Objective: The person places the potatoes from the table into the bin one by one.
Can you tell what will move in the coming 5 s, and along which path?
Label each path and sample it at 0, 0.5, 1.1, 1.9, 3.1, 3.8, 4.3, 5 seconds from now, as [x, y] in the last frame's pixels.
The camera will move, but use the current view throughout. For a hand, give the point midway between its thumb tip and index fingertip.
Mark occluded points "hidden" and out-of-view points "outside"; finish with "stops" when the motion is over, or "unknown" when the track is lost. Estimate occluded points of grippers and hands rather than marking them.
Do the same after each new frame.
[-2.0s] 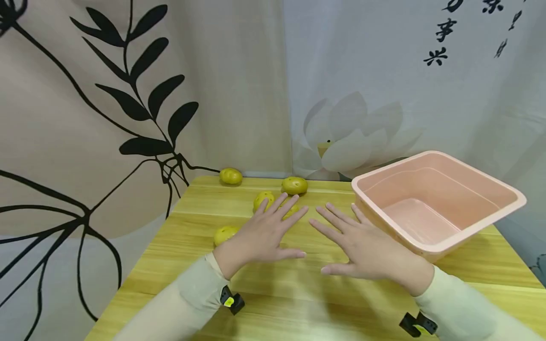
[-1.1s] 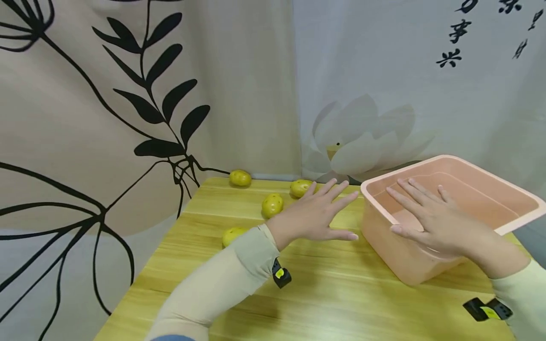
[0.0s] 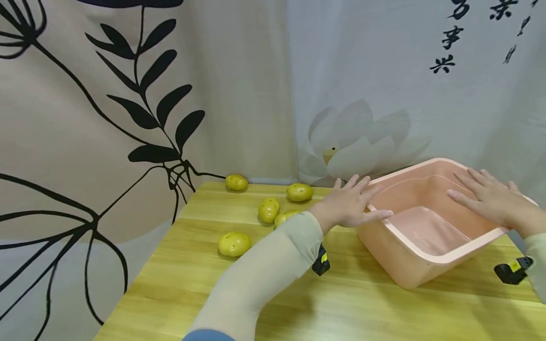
pink plastic bin: [442, 216] [442, 216] [428, 221] [407, 223] [387, 229] [371, 231] [359, 232] [355, 230]
left hand: [380, 199] [382, 195] [372, 198] [353, 205] [343, 221] [333, 234] [321, 236] [310, 221]
right hand: [446, 182] [455, 180] [444, 183] [423, 179] [394, 177] unknown

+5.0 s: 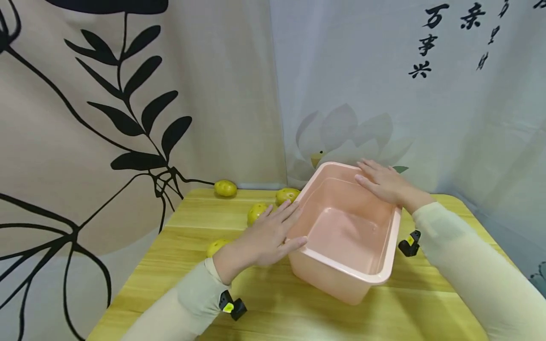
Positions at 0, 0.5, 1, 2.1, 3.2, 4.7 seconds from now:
pink plastic bin: [344, 230] [343, 230] [344, 230] [355, 237] [362, 242] [362, 243]
left hand: [299, 223] [297, 204] [305, 207] [316, 222] [331, 250] [320, 245]
right hand: [352, 170] [373, 172] [373, 172] [364, 171] [358, 174] unknown

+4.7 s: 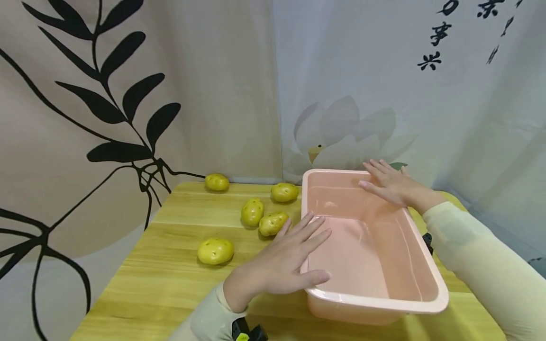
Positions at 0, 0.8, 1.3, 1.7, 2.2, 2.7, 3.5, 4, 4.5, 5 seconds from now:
left hand: [325, 251] [291, 218] [283, 217] [283, 222] [283, 221] [286, 219] [285, 223] [283, 229] [279, 232] [282, 234]

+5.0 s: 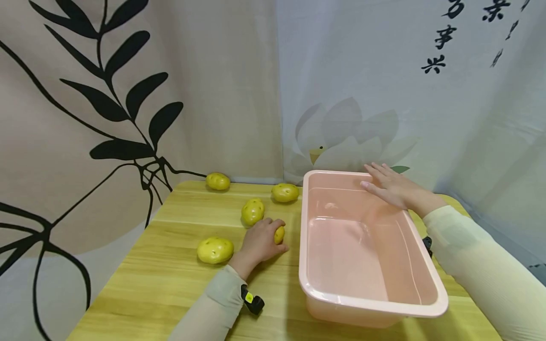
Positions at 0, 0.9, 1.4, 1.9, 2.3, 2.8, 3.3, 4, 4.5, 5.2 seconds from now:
yellow potato: [272, 234] [271, 233] [273, 229] [273, 224] [272, 221] [271, 219] [275, 214] [298, 202] [326, 204] [350, 211]
left hand: [281, 235] [278, 232] [279, 228] [280, 221] [278, 215] [276, 209] [281, 203] [308, 191] [338, 196] [368, 206]

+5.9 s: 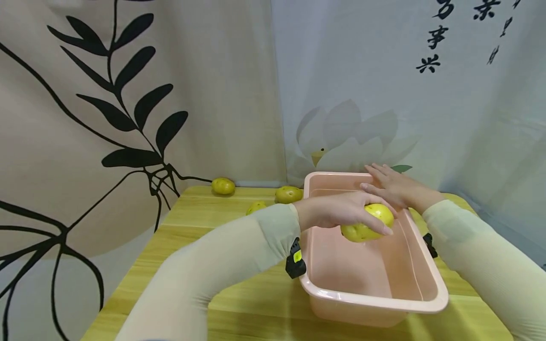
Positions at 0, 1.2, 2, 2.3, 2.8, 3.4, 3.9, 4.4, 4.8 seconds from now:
yellow potato: [368, 223] [371, 248] [363, 258] [362, 261] [370, 291] stops
left hand: [386, 225] [382, 258] [376, 267] [374, 269] [374, 268] [376, 266] [377, 265] [381, 259] [381, 258]

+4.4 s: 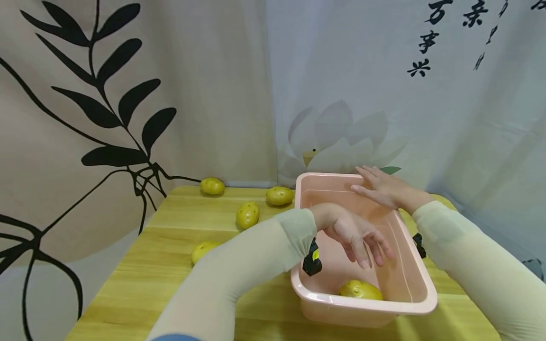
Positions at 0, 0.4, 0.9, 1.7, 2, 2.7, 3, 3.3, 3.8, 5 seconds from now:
left hand: [374, 261] [374, 260] [377, 262] [358, 257] [342, 244] [283, 212] [264, 213] [245, 213] [218, 214] [219, 242]

